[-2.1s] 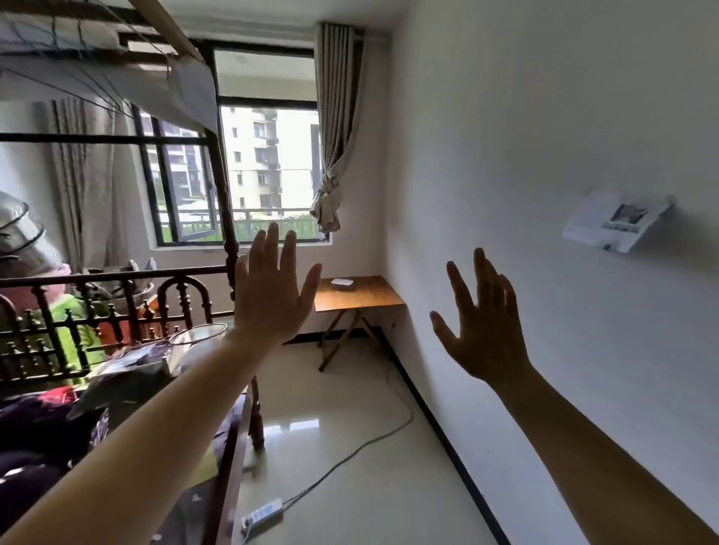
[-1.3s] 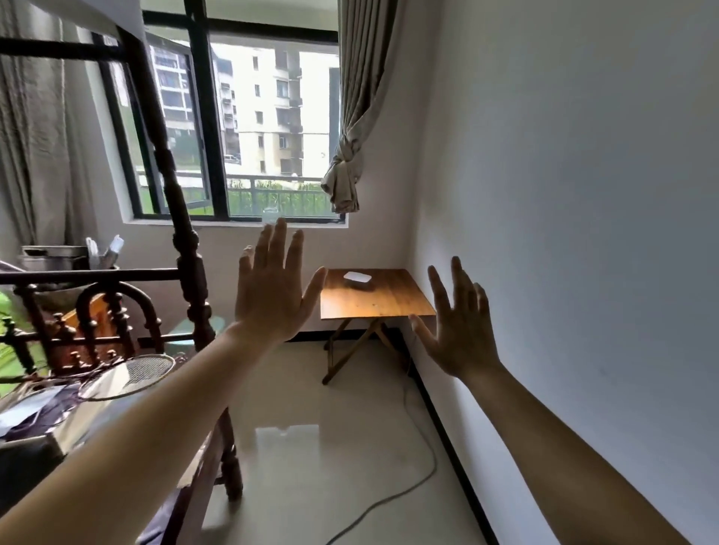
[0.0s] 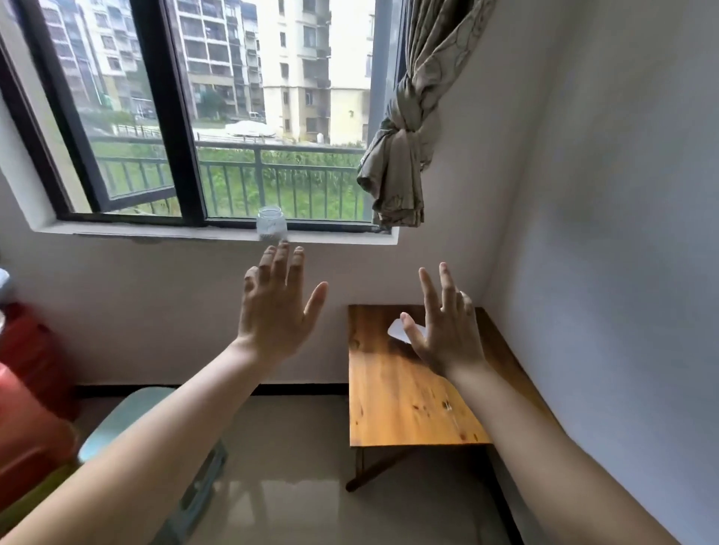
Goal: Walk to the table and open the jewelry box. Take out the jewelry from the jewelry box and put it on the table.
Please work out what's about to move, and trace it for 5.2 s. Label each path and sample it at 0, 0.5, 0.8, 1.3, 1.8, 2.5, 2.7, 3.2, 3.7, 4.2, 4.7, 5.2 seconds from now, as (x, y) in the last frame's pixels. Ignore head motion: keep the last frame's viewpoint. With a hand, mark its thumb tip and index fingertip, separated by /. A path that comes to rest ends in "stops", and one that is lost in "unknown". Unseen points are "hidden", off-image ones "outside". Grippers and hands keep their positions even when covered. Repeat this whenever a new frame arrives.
clear plastic jewelry box with white lid: (406, 333) (406, 333) (406, 333) (406, 333) (406, 333) (424, 343) (425, 341) (424, 347) (425, 339) stops
left hand: (323, 284)/(297, 253) (381, 243)/(373, 223) (405, 238)/(404, 225) (425, 279)/(428, 276) (413, 325)/(412, 318) (408, 339)/(419, 328) (412, 329)/(418, 326) (416, 319)/(420, 319) (413, 319)/(416, 318) (400, 331)/(408, 328) (401, 329)/(408, 328) (407, 321)/(410, 321)
right hand: (406, 316)/(425, 270) (425, 268)/(445, 241) (432, 263)/(451, 246) (444, 296)/(464, 293) (421, 348)/(435, 343) (423, 360)/(444, 349) (425, 356)/(448, 350) (424, 358)/(433, 357) (423, 353)/(433, 349) (422, 334)/(425, 331) (423, 337)/(424, 338) (424, 322)/(428, 324)

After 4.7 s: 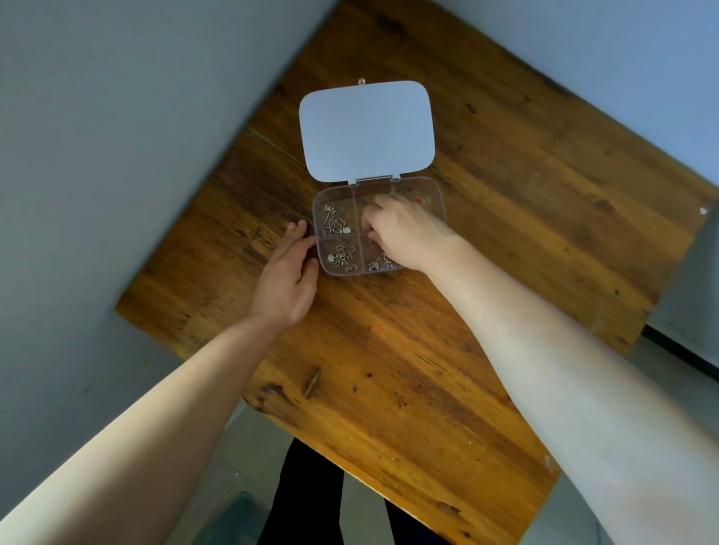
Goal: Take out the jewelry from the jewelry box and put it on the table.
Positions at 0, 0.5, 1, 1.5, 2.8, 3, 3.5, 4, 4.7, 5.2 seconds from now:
rose-silver necklace with star pendant: (372, 226) (399, 219) (432, 329) (422, 341) (411, 343) stops
left hand: (313, 256)/(318, 231) (314, 234)/(310, 217) (343, 246)/(342, 213) (329, 233)/(341, 227) (370, 298)/(352, 258) (366, 293)/(353, 245) (344, 270)/(349, 270) stops
right hand: (377, 228)/(373, 223) (376, 217)/(389, 215) (403, 324)/(416, 322) (404, 340)/(406, 325) (416, 331)/(411, 325) (416, 331)/(410, 324) (410, 281)/(414, 252) (393, 266)/(382, 246) (394, 272)/(380, 268) (392, 276)/(389, 265)

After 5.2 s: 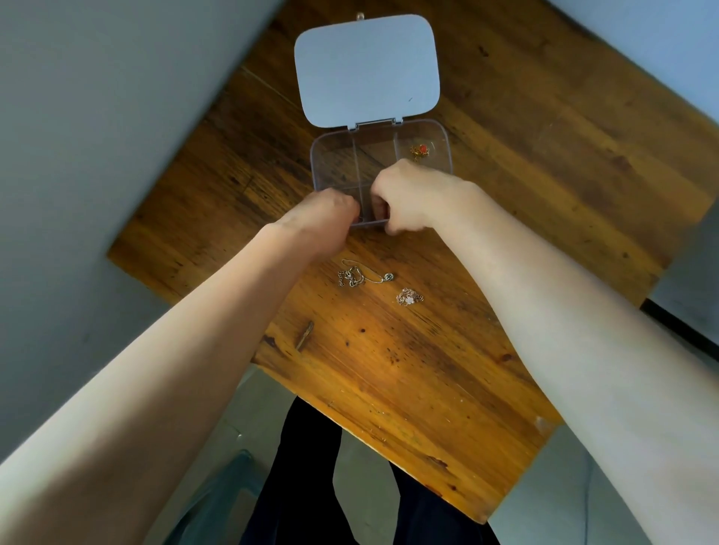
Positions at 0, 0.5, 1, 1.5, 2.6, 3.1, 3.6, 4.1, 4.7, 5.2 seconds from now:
silver necklace with flat pendant: hidden hidden (344, 219) (348, 212) (371, 302) stops
silver link chain: hidden (409, 245) hidden hidden (428, 280) stops
gold necklace with red pendant: (421, 151) (421, 151) (421, 151) (421, 151) (421, 151) hidden hidden hidden hidden (480, 162)
left hand: (338, 221)/(348, 220) (339, 224)/(349, 222) (349, 232)/(344, 219) (370, 215)/(352, 213) (348, 230)/(333, 212) (353, 229)/(342, 218) (354, 228)/(342, 217) (354, 228)/(344, 218) (354, 228)/(345, 222) (354, 227)/(348, 224)
right hand: (389, 229)/(386, 217) (407, 233)/(427, 244) (435, 275)/(433, 259) (426, 250)/(435, 200) (436, 160)/(425, 144) (431, 146)/(425, 145) (418, 151)/(415, 136) (421, 161)/(421, 159) (409, 163)/(407, 160) (477, 161)/(478, 138)

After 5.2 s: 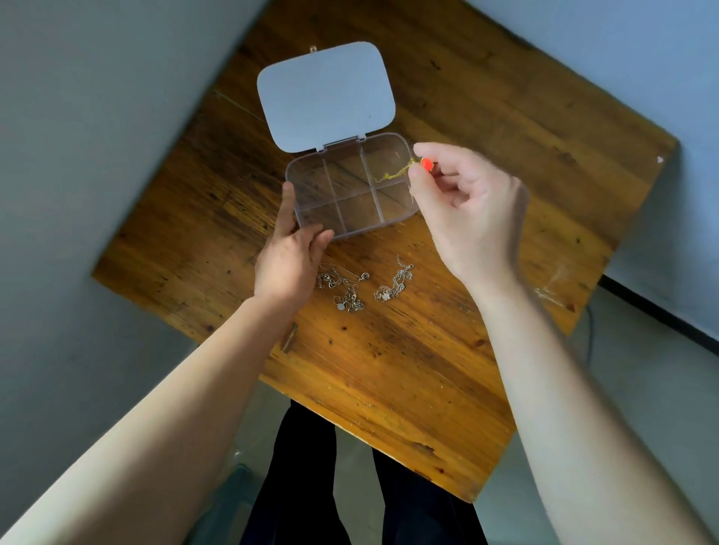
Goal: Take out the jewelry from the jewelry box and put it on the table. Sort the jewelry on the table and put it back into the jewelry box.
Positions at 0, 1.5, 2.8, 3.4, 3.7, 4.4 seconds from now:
silver necklace with round pendant: (330, 279) (330, 279) hidden (436, 280) (444, 284) (352, 167)
silver necklace with flat pendant: (348, 301) (348, 301) (348, 301) (363, 308) (367, 258) (276, 137)
gold necklace with red pendant: (426, 165) (424, 240) stops
left hand: (328, 231)/(323, 230) (329, 232)/(323, 237) (348, 304)/(329, 287) (358, 286)/(361, 294) (335, 232)/(349, 240) (228, 105)/(235, 85)
right hand: (424, 165)/(424, 144) (444, 231)/(439, 237) (474, 281)/(472, 279) (467, 265)/(464, 253) (489, 267)/(477, 249) (397, 110)/(384, 94)

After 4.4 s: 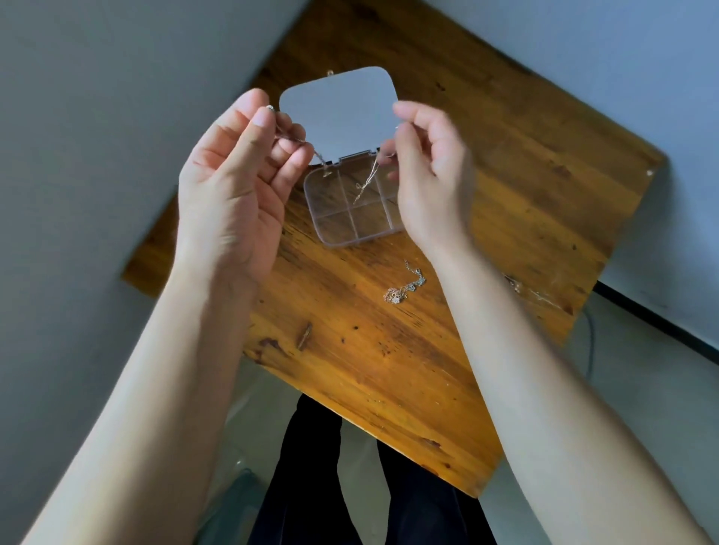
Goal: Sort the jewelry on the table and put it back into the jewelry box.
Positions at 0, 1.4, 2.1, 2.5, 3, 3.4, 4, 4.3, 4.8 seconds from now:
rose-silver necklace with star pendant: (394, 296) (394, 296) (394, 296) (394, 296) (373, 250) (358, 241) (339, 228) stops
silver necklace with round pendant: (368, 178) (361, 190) stops
silver necklace with flat pendant: (309, 152) (325, 197) stops
silver link chain: (415, 281) (415, 281) (415, 281) (455, 301) (469, 265) hidden hidden hidden (369, 222)
left hand: (271, 125)/(278, 109) (308, 152)/(312, 145) (370, 302)/(367, 281) (401, 309)/(389, 276) (368, 250)/(369, 248) (338, 220)/(332, 216) (327, 248)/(329, 243) stops
right hand: (410, 129)/(398, 115) (394, 201)/(381, 189) (422, 303)/(424, 284) (466, 294)/(464, 292) (477, 256)/(475, 255) (451, 232)/(447, 222) (370, 204)/(358, 199) (377, 210)/(362, 206) (425, 248)/(453, 230)

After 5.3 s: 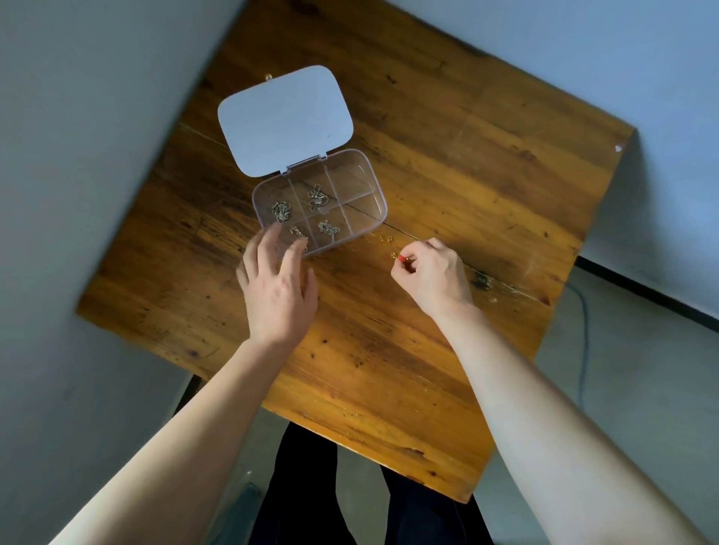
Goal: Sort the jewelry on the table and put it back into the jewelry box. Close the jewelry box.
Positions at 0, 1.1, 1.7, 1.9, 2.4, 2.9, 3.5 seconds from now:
clear plastic jewelry box with white lid: (319, 202) (319, 202) (325, 203) (323, 203) (327, 204) (317, 204) (237, 154)
gold necklace with red pendant: (401, 258) (524, 194) stops
left hand: (306, 271)/(301, 245) (391, 281)/(389, 254) (265, 166)/(235, 144) (243, 146)/(237, 147) (256, 212)/(255, 186) (247, 229)/(251, 201) (237, 231)/(216, 187)
right hand: (399, 259)/(404, 254) (511, 196)/(530, 185) (381, 138)/(384, 113) (342, 120)/(358, 95) (382, 174)/(367, 144) (365, 186)/(371, 159) (291, 142)/(273, 103)

